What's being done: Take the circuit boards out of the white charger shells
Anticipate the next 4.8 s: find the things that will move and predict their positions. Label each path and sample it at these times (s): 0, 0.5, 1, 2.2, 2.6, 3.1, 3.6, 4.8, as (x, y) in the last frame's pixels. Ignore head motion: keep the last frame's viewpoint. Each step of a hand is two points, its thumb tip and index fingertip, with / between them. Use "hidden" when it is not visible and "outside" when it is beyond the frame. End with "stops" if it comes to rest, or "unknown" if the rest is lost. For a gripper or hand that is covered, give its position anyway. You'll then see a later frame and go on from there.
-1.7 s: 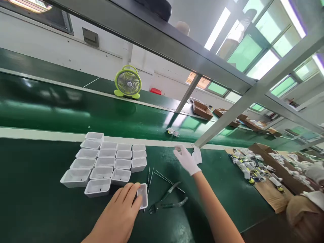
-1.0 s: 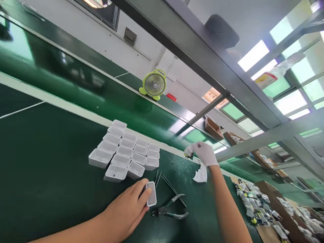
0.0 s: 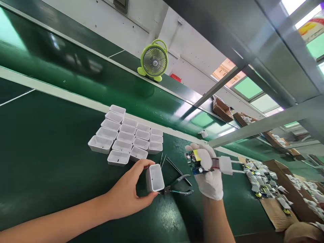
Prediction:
white charger shell: (155, 178) (155, 182) (153, 184) (152, 186) (152, 186) (152, 186) (151, 187) (160, 180)
circuit board with wired plug cap: (205, 162) (184, 179) hidden (176, 188) (175, 186) (173, 188) hidden (155, 178)
left hand: (152, 191)/(156, 167) (157, 194)/(152, 177) (159, 204)/(159, 165) (159, 202)/(162, 167) (158, 197)/(163, 167) (159, 199)/(162, 168) (159, 208)/(162, 169) (154, 186)/(159, 180)
right hand: (203, 170)/(198, 146) (198, 203)/(173, 169) unknown

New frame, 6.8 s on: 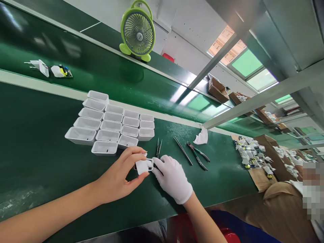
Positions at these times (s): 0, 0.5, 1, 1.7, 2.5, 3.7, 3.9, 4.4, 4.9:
white charger shell: (149, 165) (139, 166) (155, 163) (152, 165) (149, 167) (148, 179) (149, 179) (149, 177) (151, 181)
circuit board with wired plug cap: (143, 165) (145, 164) (162, 166) hidden hidden (134, 178) (135, 180) (135, 186) (137, 191)
left hand: (142, 169)/(147, 160) (148, 174)/(150, 156) (138, 173)/(142, 158) (136, 168)/(142, 158) (143, 181)/(144, 152) (139, 192)/(139, 167) (138, 196)/(138, 170) (137, 200)/(139, 174) (136, 202)/(141, 177)
right hand: (161, 163)/(159, 162) (150, 173)/(144, 164) (164, 170)/(162, 168) unknown

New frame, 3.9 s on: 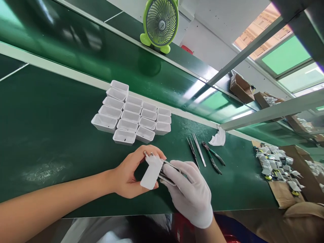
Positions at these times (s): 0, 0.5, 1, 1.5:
white charger shell: (167, 173) (167, 171) (169, 175) (175, 184)
circuit board with wired plug cap: (153, 171) (153, 178) (155, 183) (156, 191)
left hand: (156, 188)/(159, 163) (155, 191)/(160, 167) (154, 193)/(162, 170) (152, 202)/(164, 179)
right hand: (166, 177)/(163, 168) (166, 175)/(161, 166) (168, 180)/(165, 169) (177, 189)/(176, 183)

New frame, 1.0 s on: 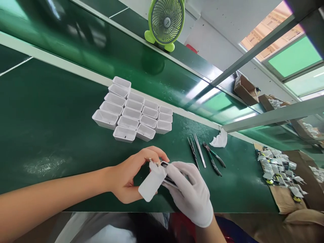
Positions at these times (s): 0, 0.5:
white charger shell: (168, 174) (174, 183)
circuit board with wired plug cap: (153, 181) (155, 190)
left hand: (152, 191)/(161, 168) (150, 200)/(162, 178)
right hand: (166, 179)/(164, 168) (176, 188)/(175, 183)

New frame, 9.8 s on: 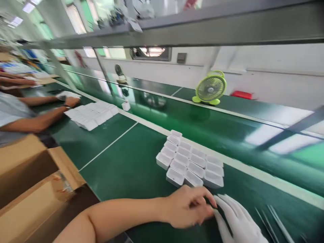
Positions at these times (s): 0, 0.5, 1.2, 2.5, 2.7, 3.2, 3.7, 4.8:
white charger shell: (175, 178) (175, 178) (175, 178) (175, 178) (175, 178) (179, 177) (206, 202) hidden
left hand: (211, 204)/(219, 207) (197, 168)/(232, 195) (199, 172)/(236, 205) (202, 207)/(205, 201) (204, 205)/(204, 202) (183, 186)/(181, 186) (206, 218)/(210, 208) unknown

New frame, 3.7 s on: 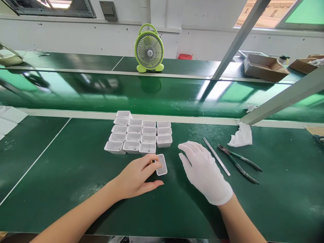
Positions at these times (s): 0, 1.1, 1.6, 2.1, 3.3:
white charger shell: (161, 165) hidden hidden hidden (159, 173)
right hand: (183, 154)/(179, 148) (177, 156)/(174, 153) (173, 157)/(173, 153) (174, 158)/(171, 154) (176, 160)/(170, 156)

